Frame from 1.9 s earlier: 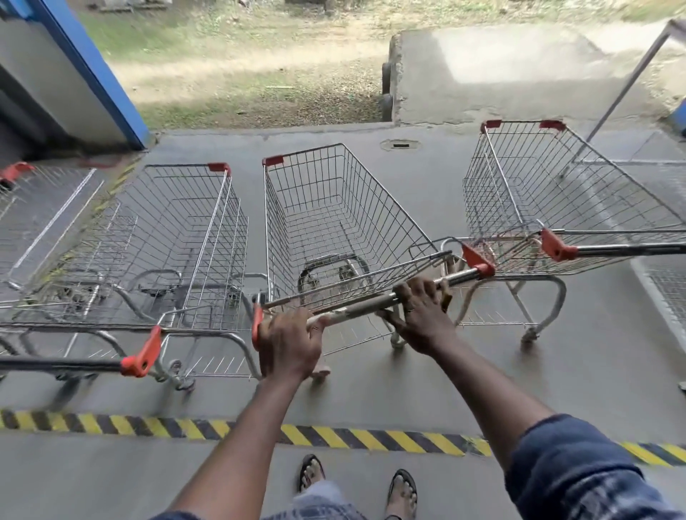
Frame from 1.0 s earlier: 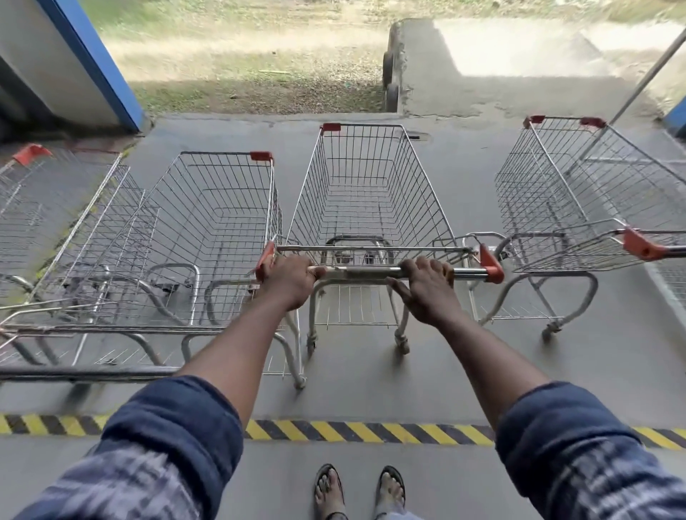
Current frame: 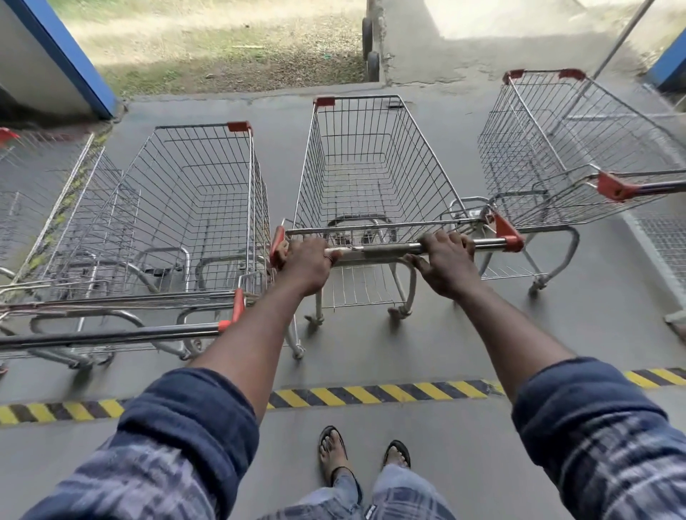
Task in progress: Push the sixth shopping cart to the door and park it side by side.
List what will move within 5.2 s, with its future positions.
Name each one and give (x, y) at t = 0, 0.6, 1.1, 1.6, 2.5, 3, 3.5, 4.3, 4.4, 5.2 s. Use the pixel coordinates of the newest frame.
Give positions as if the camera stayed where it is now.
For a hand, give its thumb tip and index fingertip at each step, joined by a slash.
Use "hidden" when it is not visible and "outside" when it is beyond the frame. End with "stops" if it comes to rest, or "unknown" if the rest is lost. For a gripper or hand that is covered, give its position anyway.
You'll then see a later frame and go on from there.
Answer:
wire shopping cart with one red front corner: (367, 191) (386, 214) (385, 224) (378, 230) (373, 231) (366, 228) (364, 228) (356, 238) (355, 238) (366, 222)
left hand: (327, 254)/(326, 250) (352, 293)/(347, 291) (351, 309)/(343, 308) (332, 322)/(331, 320) (334, 322)/(328, 321) (330, 320)/(325, 318) (333, 321)/(336, 311) (524, 318)/(515, 293) (545, 308)/(536, 284) (684, 207)/(668, 184)
right hand: (409, 255)/(420, 247) (435, 301)/(449, 292) (432, 319)/(446, 310) (422, 328)/(435, 318) (419, 327)/(432, 317) (413, 323)/(427, 312) (416, 323)/(425, 311) (531, 311)/(533, 299) (543, 302)/(547, 290) outside

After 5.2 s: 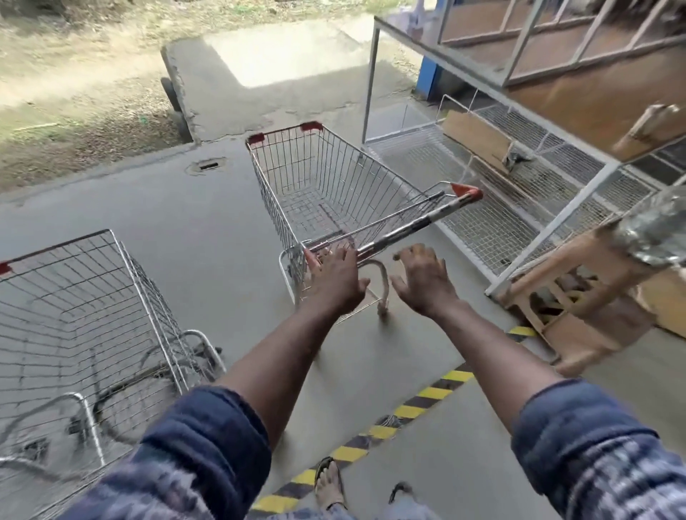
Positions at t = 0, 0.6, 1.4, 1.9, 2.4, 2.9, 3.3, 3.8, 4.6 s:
wire shopping cart with two red front corners: (338, 204) (320, 204) (276, 215) (237, 233) (264, 239) (287, 244) (288, 251) (299, 259) (305, 270)
left hand: (368, 277)/(354, 253) (285, 264)/(298, 256) (283, 283)/(267, 272) (248, 339)/(210, 322) (241, 355)/(209, 323) (259, 368)/(237, 337) (285, 385)/(265, 350) (301, 407)/(285, 369) (286, 440)/(292, 405)
right hand: (393, 277)/(399, 260) (398, 245)/(398, 224) (368, 239)/(367, 214) (348, 268)/(339, 236) (353, 303)/(354, 270) (376, 320)/(382, 281) (392, 316)/(397, 282) (413, 330)/(416, 297) (426, 350)/(429, 320)

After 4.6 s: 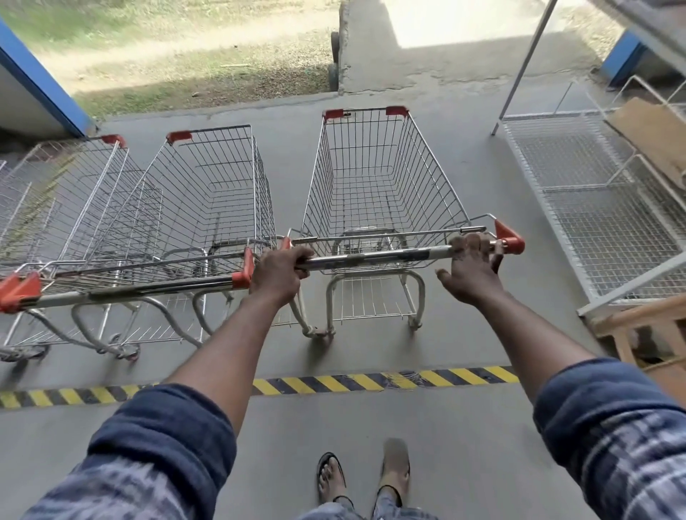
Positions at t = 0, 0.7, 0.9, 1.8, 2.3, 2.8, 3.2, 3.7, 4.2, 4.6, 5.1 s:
left hand: (303, 272)/(315, 251) (304, 273)/(316, 256) (304, 276)/(317, 258) (306, 278)/(315, 260) (258, 263)/(241, 258) (245, 274)/(242, 276) (232, 281)/(229, 278) (238, 280)/(232, 275) (245, 279)/(237, 279) (243, 287)/(238, 282) (240, 283)/(239, 281)
right hand: (440, 268)/(453, 245) (444, 271)/(455, 249) (444, 271)/(454, 248) (441, 270)/(455, 248) (441, 270)/(457, 246) (375, 268)/(390, 251) (372, 262)/(388, 252) stops

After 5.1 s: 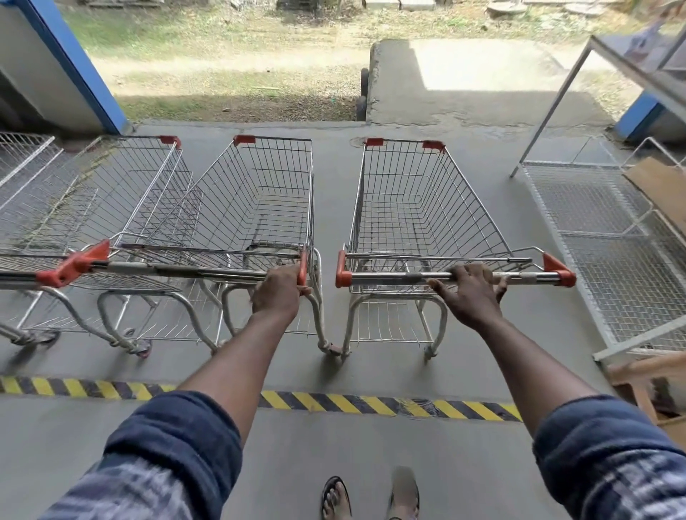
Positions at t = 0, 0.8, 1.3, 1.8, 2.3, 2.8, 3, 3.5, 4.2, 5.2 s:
wire shopping cart with one red front corner: (252, 218) (251, 219) (241, 220) (241, 220) (251, 217) (264, 221) (269, 218) (274, 222) (286, 218) (286, 218)
wire shopping cart with two red front corners: (418, 225) (414, 229) (397, 241) (466, 217) stops
left hand: (302, 283)/(303, 282) (305, 298)/(292, 263) (220, 324)/(203, 287) (43, 316)/(23, 289) outside (17, 252)/(10, 270) (24, 252)/(15, 267) (22, 254)/(21, 269) outside outside
right hand: (433, 281)/(446, 275) (407, 296)/(414, 275) (315, 308)/(325, 279) (135, 309)/(145, 279) (77, 277)/(94, 255) (89, 273)/(100, 265) (92, 272)/(101, 263) (68, 271)/(88, 250) (25, 266)/(35, 265) (40, 258)/(47, 260)

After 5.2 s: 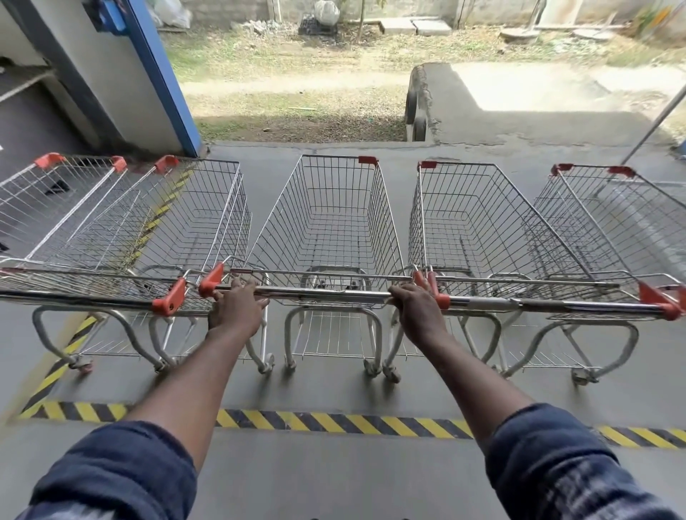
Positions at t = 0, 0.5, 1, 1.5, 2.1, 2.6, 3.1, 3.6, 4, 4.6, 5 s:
wire shopping cart with one red front corner: (330, 236) (332, 236) (333, 234) (344, 235) (359, 235) stops
wire shopping cart with one red front corner: (166, 234) (166, 234) (166, 234) (174, 235) (163, 238) (154, 234) (145, 226) (135, 226) (119, 225) (26, 230) (26, 222)
wire shopping cart with two red front corners: (48, 217) (48, 217) (48, 217) (48, 217) (48, 217) (48, 217) (48, 217) (48, 217) (48, 217) (75, 233) (78, 234)
left hand: (263, 300)/(253, 281) (262, 305)/(251, 282) (260, 313)/(247, 281) (195, 304)/(187, 284) (51, 300)/(60, 284) (48, 286)/(64, 277) (53, 280)/(74, 270) (64, 274)/(84, 267) (78, 276)/(83, 265) outside outside
right hand: (393, 294)/(388, 295) (393, 295)/(388, 289) (370, 304)/(378, 293) (266, 312)/(267, 288) (134, 312)/(173, 281) (149, 303)/(171, 291) (149, 298)/(172, 286) (161, 292)/(180, 281) (161, 293)/(183, 272) outside outside

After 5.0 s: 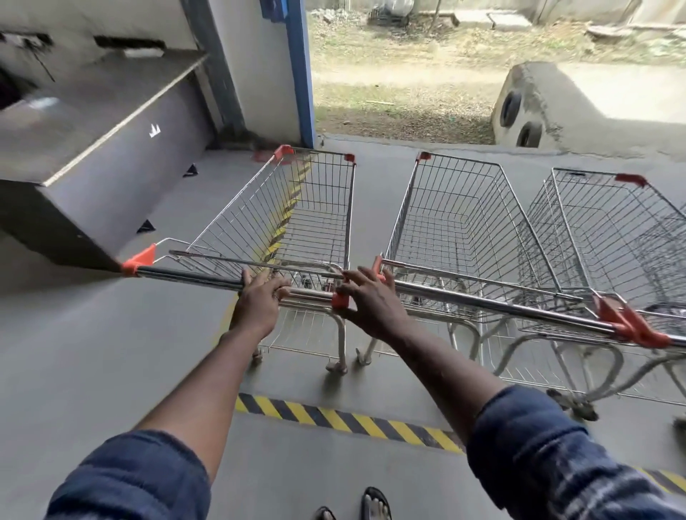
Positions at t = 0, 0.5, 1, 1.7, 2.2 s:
wire shopping cart with one red front corner: (466, 244) (448, 237) (446, 234) (442, 233) (438, 234)
wire shopping cart with two red front corners: (292, 231) (298, 219) (307, 214) stops
left hand: (270, 294)/(286, 282) (287, 269)/(297, 265) (288, 263)/(295, 259) (283, 259)/(298, 254) (266, 257)/(266, 247)
right hand: (333, 311)/(336, 291) (342, 289)/(346, 272) (344, 284)/(349, 267) (346, 280)/(352, 264) (347, 278)/(353, 261)

